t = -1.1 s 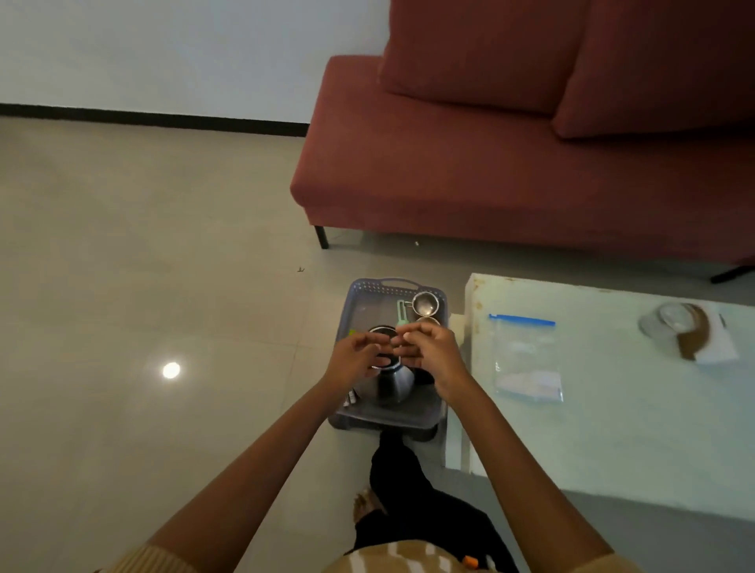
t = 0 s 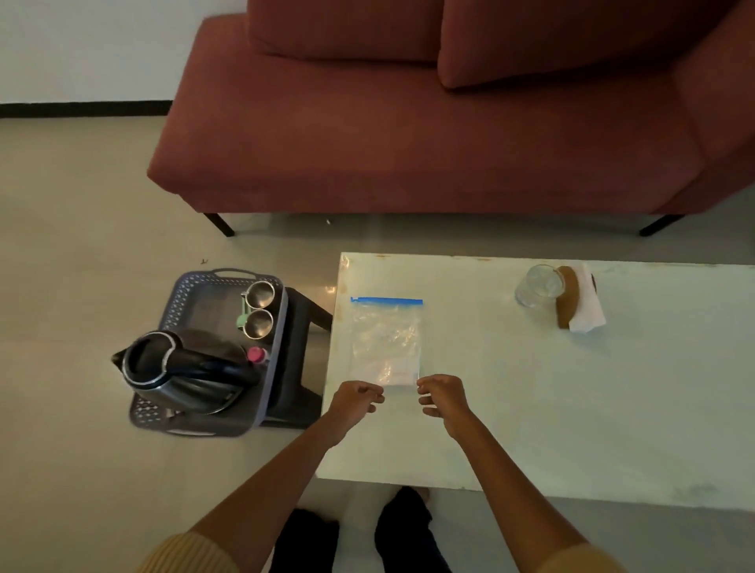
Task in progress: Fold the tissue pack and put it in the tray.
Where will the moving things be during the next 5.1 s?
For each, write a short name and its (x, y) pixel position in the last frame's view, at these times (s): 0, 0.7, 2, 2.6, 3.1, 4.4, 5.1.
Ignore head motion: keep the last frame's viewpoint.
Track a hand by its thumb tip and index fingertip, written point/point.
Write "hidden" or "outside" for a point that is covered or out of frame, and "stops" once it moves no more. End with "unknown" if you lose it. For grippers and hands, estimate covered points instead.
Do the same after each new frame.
clear zip bag of tissues with blue seal: (386, 343) (387, 342) (335, 333) (300, 344) (290, 349) (306, 334) (319, 363)
left hand: (374, 394)/(380, 395) (368, 383)/(368, 388) (227, 325)/(242, 320) (180, 326)/(179, 334) (148, 303)/(151, 316) (150, 361)/(194, 305) (180, 363)/(206, 364)
right hand: (423, 386)/(416, 385) (414, 374)/(410, 372) (411, 329)/(401, 323) (361, 323)/(368, 315) (375, 303)/(373, 305) (369, 332)/(381, 296) (384, 346)/(349, 350)

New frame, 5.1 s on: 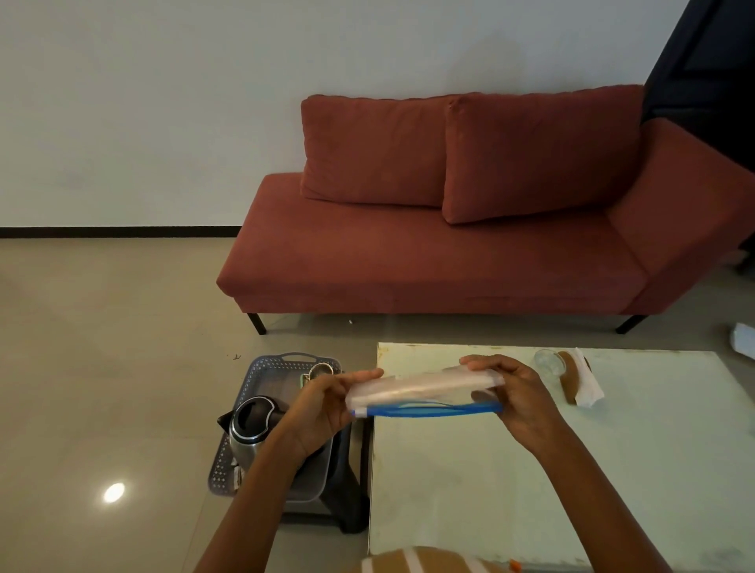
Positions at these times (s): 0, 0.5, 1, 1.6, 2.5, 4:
clear zip bag of tissues with blue seal: (425, 392) (423, 390) (421, 402) (421, 406) (256, 339) (280, 371)
left hand: (354, 384)/(383, 377) (380, 398)/(380, 372) (425, 412)/(419, 394) (413, 423)/(405, 413) (244, 346)/(246, 332) (260, 387)/(272, 378)
right hand: (475, 371)/(466, 364) (462, 372)/(461, 354) (458, 373)/(456, 362) (446, 366)/(445, 361) (271, 320)/(263, 319) (281, 380)/(282, 381)

